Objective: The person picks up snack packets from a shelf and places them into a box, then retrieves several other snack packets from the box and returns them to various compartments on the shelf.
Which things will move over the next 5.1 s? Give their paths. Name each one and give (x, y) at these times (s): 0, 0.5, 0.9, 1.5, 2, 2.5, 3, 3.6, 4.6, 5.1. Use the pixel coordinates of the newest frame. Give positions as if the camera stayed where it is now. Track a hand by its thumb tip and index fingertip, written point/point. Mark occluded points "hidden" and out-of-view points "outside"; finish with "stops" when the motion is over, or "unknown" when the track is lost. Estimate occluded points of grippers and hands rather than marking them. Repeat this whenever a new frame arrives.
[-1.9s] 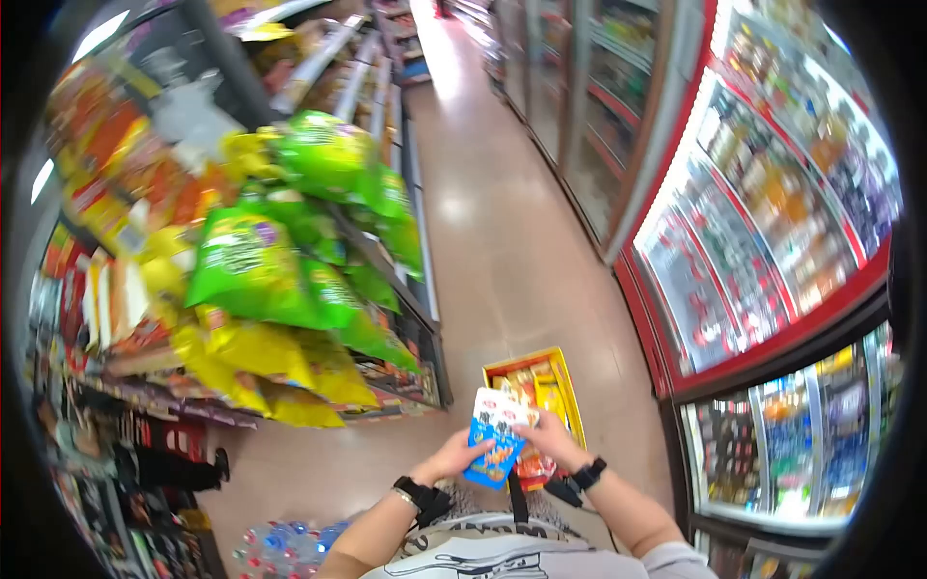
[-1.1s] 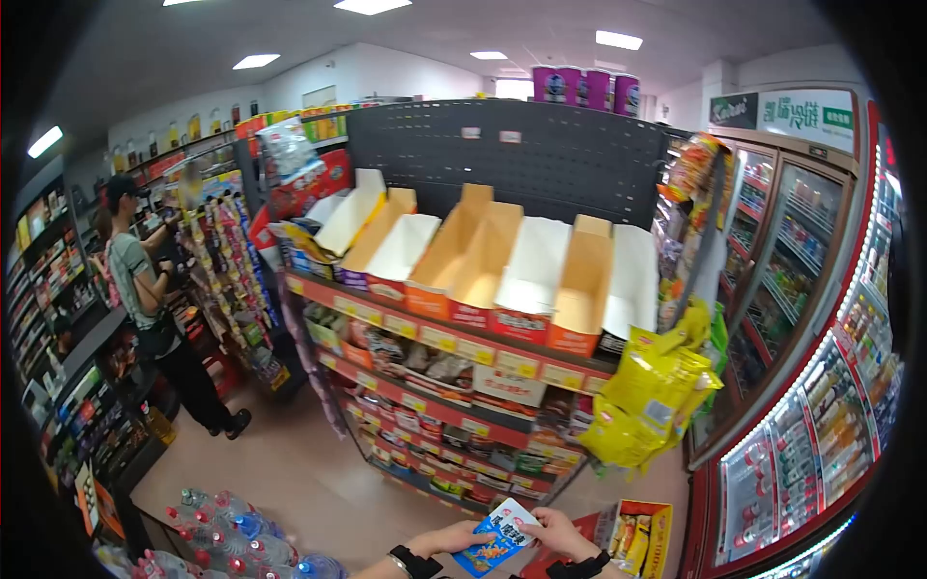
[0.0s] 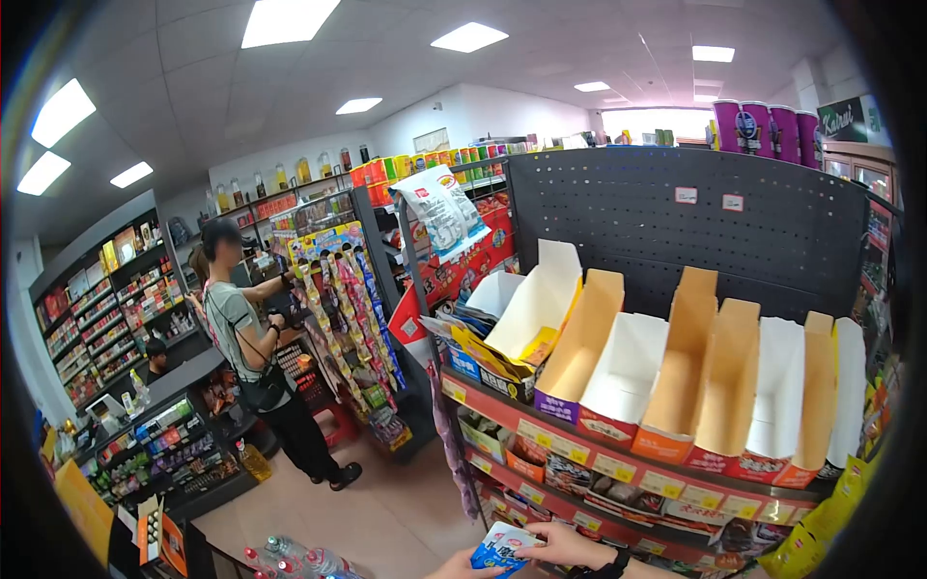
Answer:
blue and white snack packet: (504, 550) (514, 494) (506, 407) (461, 248) (473, 289) (461, 304) hidden hidden hidden hidden
left hand: (504, 572)/(505, 551) (506, 510)/(515, 493) (471, 459)/(489, 450) (423, 408)/(436, 398) (418, 384)/(435, 346) (439, 425)/(459, 399) (498, 503)/(510, 500) outside outside outside
right hand: (515, 552)/(514, 545) (519, 495)/(520, 487) (523, 422)/(527, 401) (486, 243)/(494, 237) (479, 298)/(492, 296) (489, 296)/(505, 292) outside unknown

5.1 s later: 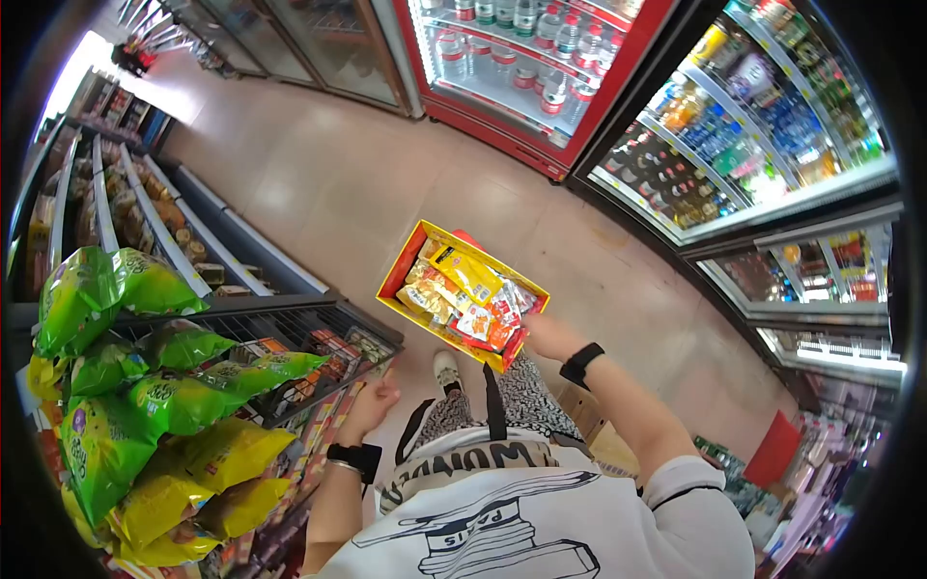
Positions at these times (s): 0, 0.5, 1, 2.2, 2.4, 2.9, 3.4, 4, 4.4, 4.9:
orange and white snack packets: (485, 320) (478, 323) (476, 329) (456, 339) (443, 326) (423, 358) (404, 448) outside outside outside
left hand: (397, 393)/(394, 382) (443, 404)/(440, 398) (445, 415)/(443, 409) (430, 346)/(436, 335) (421, 345)/(420, 331) (410, 378)/(406, 359) (421, 454)/(398, 430) outside/(400, 569) outside outside
right hand: (528, 336)/(525, 328) (489, 324)/(499, 305) (476, 331)/(491, 326) (473, 350)/(463, 341) (451, 307)/(446, 304) (416, 324)/(408, 335) (389, 426)/(385, 427) (391, 572)/(395, 567) outside outside

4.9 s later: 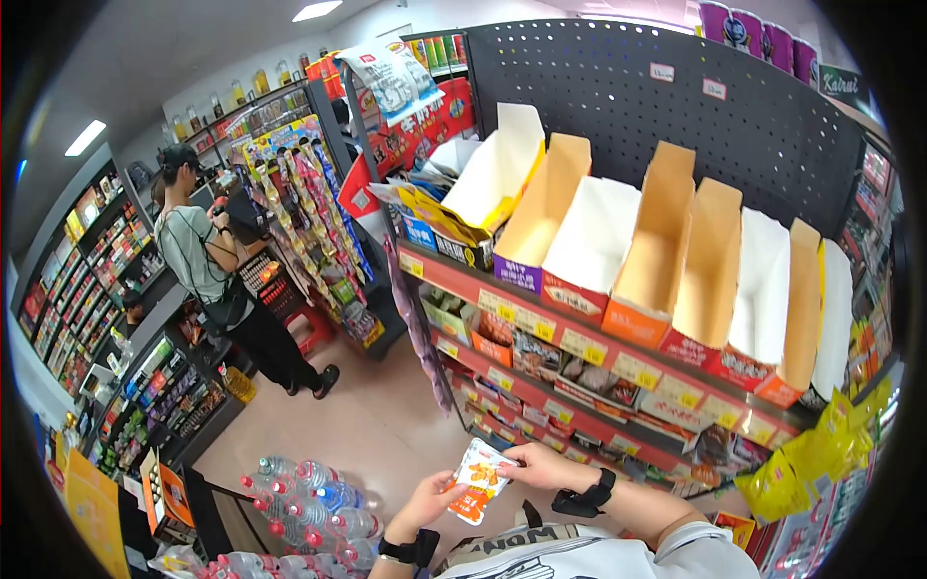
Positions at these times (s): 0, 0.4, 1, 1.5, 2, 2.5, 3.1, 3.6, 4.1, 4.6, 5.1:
orange and white snack packets: (479, 481) (486, 435) (497, 401) (508, 383) (560, 250) (525, 251) (684, 228) (642, 290) stops
left hand: (465, 487)/(470, 480) (471, 441)/(472, 435) (483, 404)/(491, 393) (478, 391)/(499, 371) (450, 366)/(458, 369) (428, 361)/(436, 365) (425, 367)/(432, 368) (428, 375)/(434, 377) (427, 380)/(432, 382) (448, 399)/(452, 402) (561, 532)/(564, 534)
right hand: (498, 472)/(499, 471) (502, 430)/(501, 431) (498, 412)/(506, 405) (500, 388)/(522, 367) (560, 256)/(587, 241) (523, 261)/(548, 244) (684, 234)/(710, 218) (636, 280)/(661, 294) (637, 309)/(655, 295) (619, 466)/(656, 444) outside

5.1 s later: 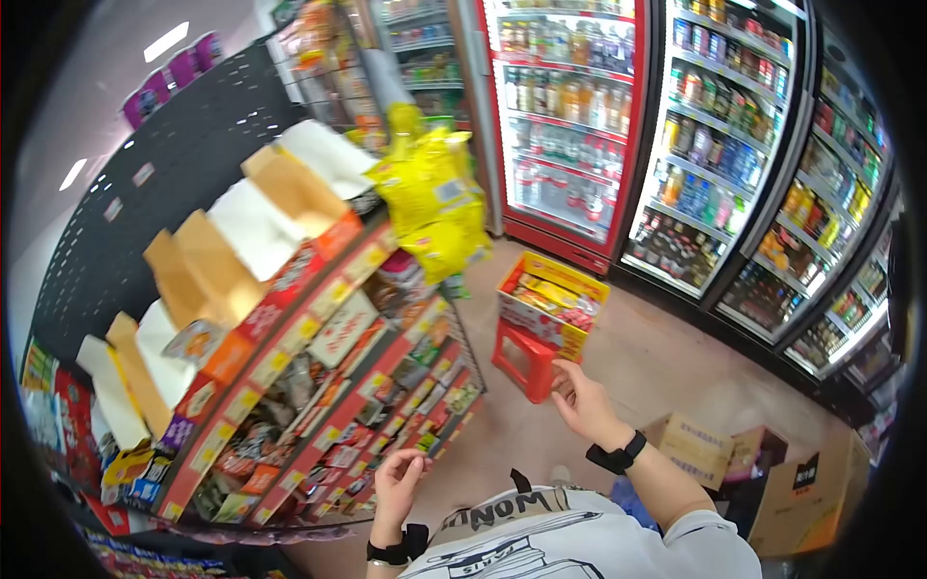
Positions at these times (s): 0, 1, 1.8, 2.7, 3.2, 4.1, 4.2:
left hand: (419, 459)/(424, 456) (547, 303)/(549, 303) (511, 297)/(514, 300) (542, 313)/(545, 317) (543, 312)/(544, 315) (525, 298)/(522, 299) (523, 297)/(520, 297)
right hand: (559, 397)/(559, 363) (645, 338)/(646, 324) (592, 290)/(590, 288) (556, 308)/(559, 290) (566, 298)/(559, 287) (560, 298)/(550, 298) (559, 295)/(552, 297)

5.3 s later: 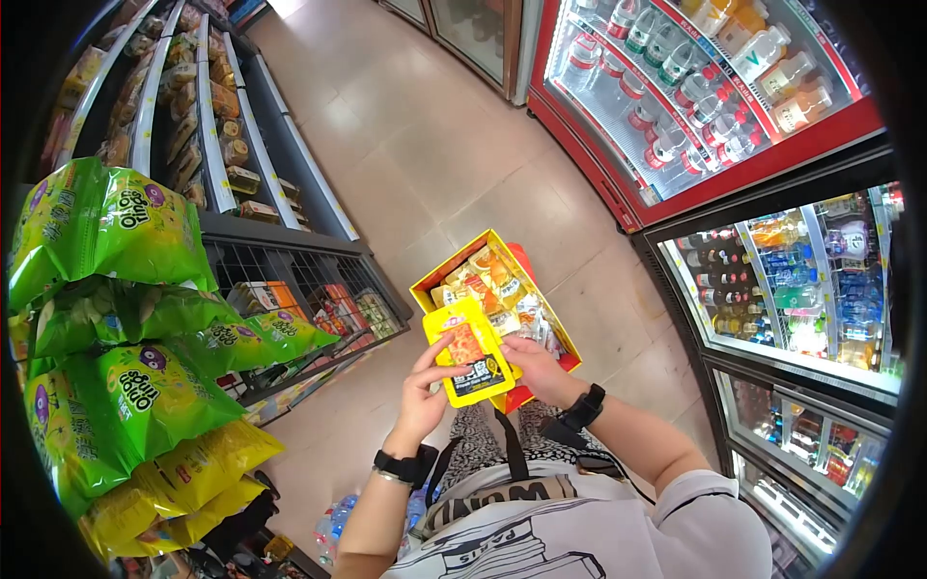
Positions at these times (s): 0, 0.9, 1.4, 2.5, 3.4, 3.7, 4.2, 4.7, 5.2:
yellow and black snack packets: (468, 352) (365, 473) outside (208, 554) (150, 524) (108, 536) hidden (91, 502) (95, 511)
left hand: (458, 383)/(469, 371) (338, 489)/(291, 461) outside/(318, 567) (221, 561)/(219, 550) (160, 536)/(146, 522) (138, 534)/(124, 523) (125, 531)/(109, 517) (122, 531)/(106, 517) (129, 527)/(113, 513)
right hand: (502, 345)/(484, 346) (405, 477)/(389, 453) (349, 576)/(332, 561) (202, 550)/(203, 544) (158, 517)/(152, 510) (116, 537)/(106, 530) unknown

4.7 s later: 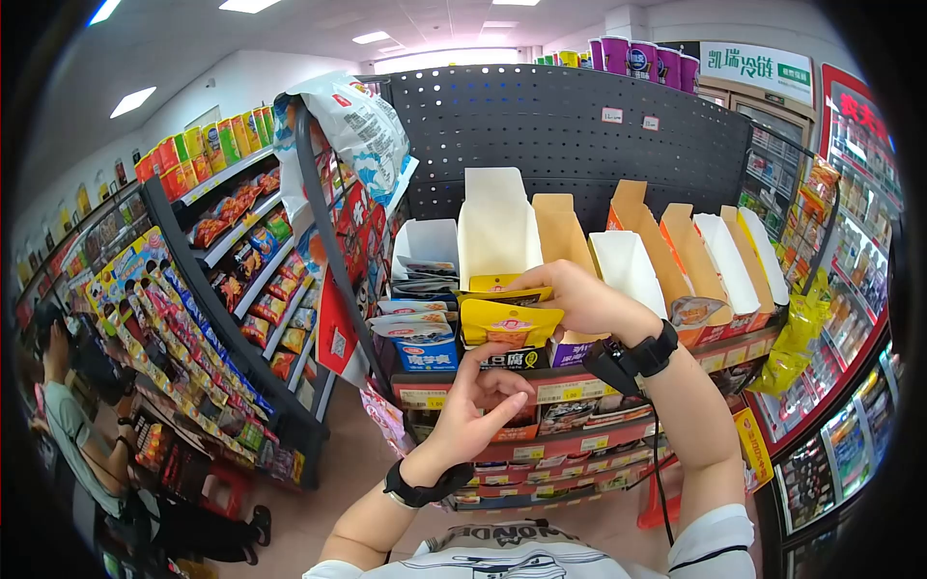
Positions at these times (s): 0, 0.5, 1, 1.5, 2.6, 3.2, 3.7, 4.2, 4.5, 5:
yellow and black snack packets: (507, 301) (514, 315) (503, 325) (503, 325) hidden hidden hidden hidden hidden hidden
left hand: (523, 398)/(507, 350) (517, 414)/(507, 367) (545, 460)/(550, 453) (590, 506)/(591, 497) (624, 502)/(622, 499) (698, 466)/(693, 466) (716, 461)/(709, 463) (738, 455)/(734, 458) stops
right hand: (525, 310)/(510, 295) (572, 337)/(530, 306) (641, 466)/(636, 441) (686, 542)/(688, 529) (774, 524)/(773, 519) (783, 490)/(781, 488) (769, 463)/(766, 462) (736, 455)/(741, 443) stops

